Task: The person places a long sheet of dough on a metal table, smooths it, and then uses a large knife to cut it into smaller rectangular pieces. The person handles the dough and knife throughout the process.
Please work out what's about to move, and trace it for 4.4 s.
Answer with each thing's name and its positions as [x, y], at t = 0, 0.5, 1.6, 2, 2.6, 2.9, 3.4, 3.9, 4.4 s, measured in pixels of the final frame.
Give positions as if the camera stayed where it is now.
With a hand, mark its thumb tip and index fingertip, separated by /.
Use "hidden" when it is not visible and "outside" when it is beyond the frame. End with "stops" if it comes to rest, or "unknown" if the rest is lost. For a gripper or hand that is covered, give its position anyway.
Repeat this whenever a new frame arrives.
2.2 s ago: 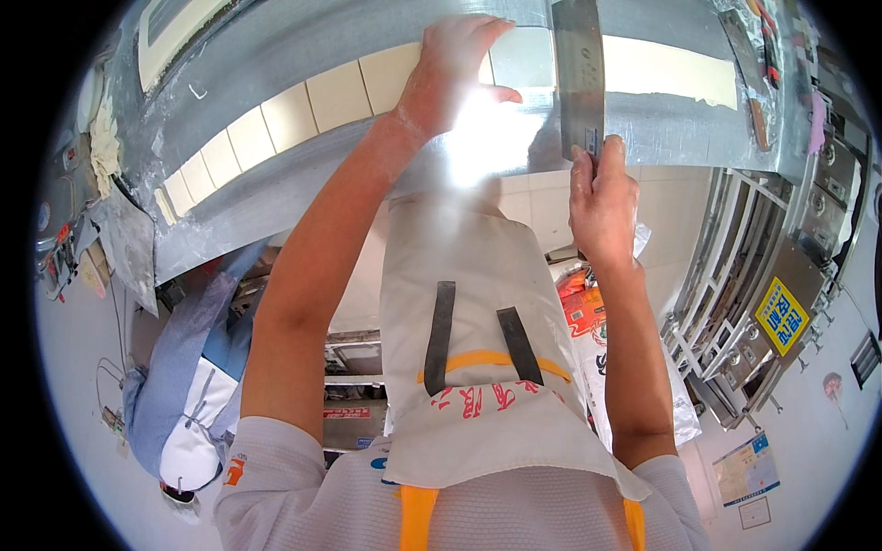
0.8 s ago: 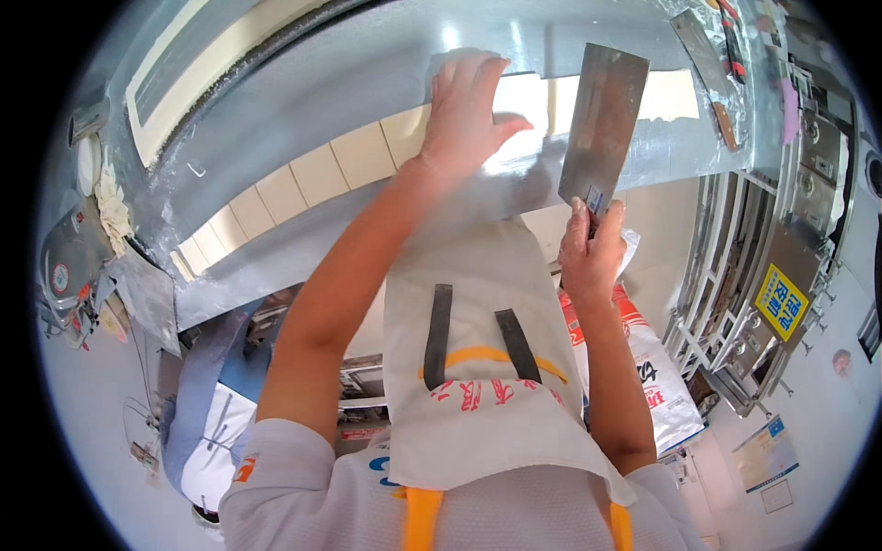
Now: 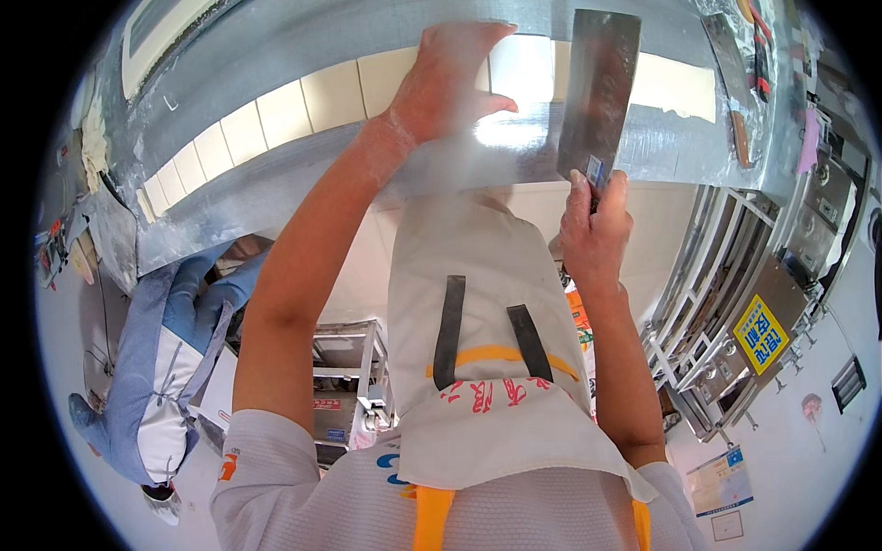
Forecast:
large steel cleaver with dark handle: [599, 99] [584, 88] [591, 90] [652, 128] [646, 130] [644, 122] [634, 97] [624, 88] [616, 94]
square metal template plate: [521, 69] [523, 69] [519, 68] [583, 67] [578, 72] stops
left hand: [506, 102]/[517, 35] [505, 104]/[516, 36] [495, 46]/[491, 18] [581, 49]/[566, 36] [564, 103]/[576, 40] [565, 102]/[575, 39] [562, 103]/[573, 43] [564, 103]/[575, 46] [570, 70]/[570, 36]
right hand: [574, 183]/[586, 192] [574, 169]/[588, 177] [573, 172]/[584, 179] [612, 204]/[620, 211] [612, 205]/[620, 212] [617, 197]/[625, 205] [622, 173]/[635, 180] [618, 164]/[633, 168] [610, 169]/[622, 172]

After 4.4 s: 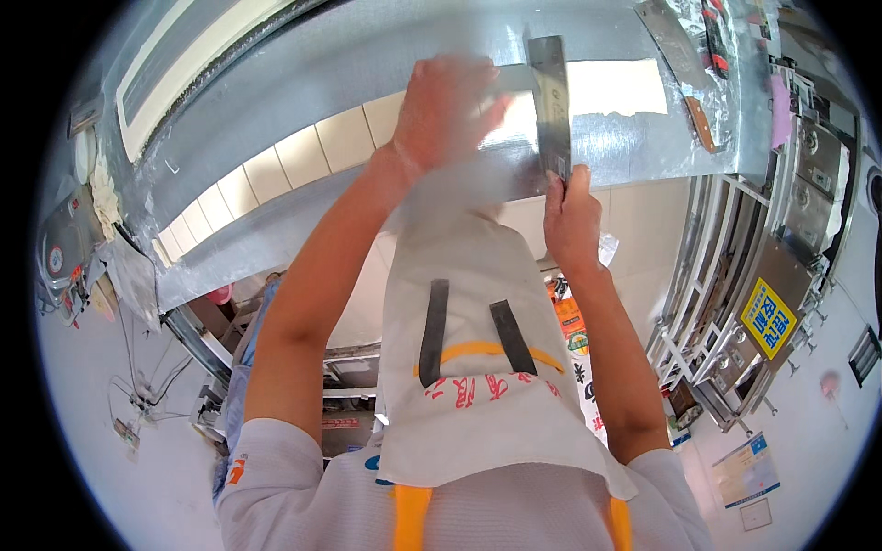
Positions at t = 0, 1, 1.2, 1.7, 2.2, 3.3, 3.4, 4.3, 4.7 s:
large steel cleaver with dark handle: [551, 110] [638, 122] [634, 120] [617, 104] [602, 98] [689, 149] [688, 149] [664, 111] [654, 103]
square metal template plate: [507, 102] [558, 90] [559, 91] [560, 92] [558, 91] [611, 91] stops
left hand: [496, 100]/[491, 67] [554, 125]/[551, 61] [553, 123]/[550, 62] [551, 122]/[550, 68] [549, 121]/[552, 70] [606, 115]/[609, 62] [603, 117]/[607, 63] [597, 116]/[601, 64] [595, 116]/[600, 66]
right hand: [554, 183]/[567, 184] [617, 193]/[626, 202] [616, 193]/[626, 200] [612, 173]/[625, 178] [603, 172]/[612, 168] [654, 207]/[657, 214] [654, 207]/[657, 215] [655, 169]/[665, 172] [647, 161]/[658, 161]

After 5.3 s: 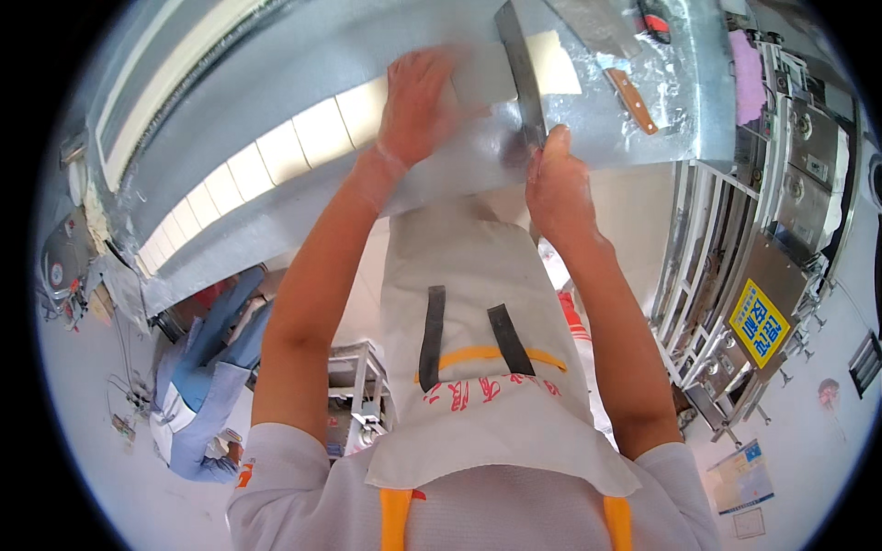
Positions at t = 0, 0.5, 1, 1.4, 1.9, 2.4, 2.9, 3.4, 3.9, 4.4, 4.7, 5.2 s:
large steel cleaver with dark handle: [524, 77] [620, 114] [639, 66] [630, 46] [626, 32] stops
square metal template plate: [482, 76] outside outside stops
dough piece with ragged edge: [555, 65] [555, 65] [551, 66] [545, 69] [554, 67] [577, 63] [580, 54] [528, 47] [455, 17] [391, 28] [351, 30] [361, 20]
left hand: [481, 110]/[468, 53] [475, 18]/outside [530, 65]/[524, 33] [529, 70]/[522, 46] [535, 67]/[537, 48] [571, 79]/[571, 55] [531, 12]/[559, 35] [498, 36]/[502, 61] [399, 13]/[405, 39] [335, 28]/[343, 49] [320, 27]/[317, 41] [358, 51]/[336, 30]
right hand: [536, 158]/[550, 149] [604, 195]/[618, 194] [636, 143]/[660, 131] [644, 111]/[666, 98] [644, 99]/[654, 77] [586, 95]/[569, 61] [609, 61]/[583, 32] [538, 6]/[541, 29] outside outside [358, 0]/[376, 2] [460, 10]/outside

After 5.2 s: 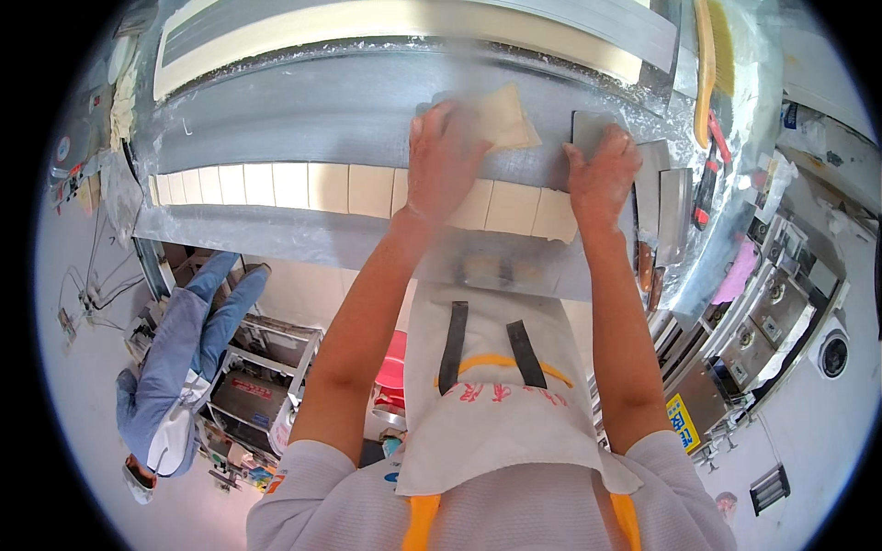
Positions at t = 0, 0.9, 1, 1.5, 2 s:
square metal template plate: [597, 135] [498, 122] stops
left hand: [483, 144]/[477, 116] [453, 142]/[451, 116] [456, 144]/[452, 116] [471, 149]/[464, 112] [471, 149]/[465, 104]
right hand: [572, 149]/[611, 128] [511, 114]/[522, 97] [511, 115]/[524, 97] [515, 114]/[530, 102] [524, 110]/[530, 105]

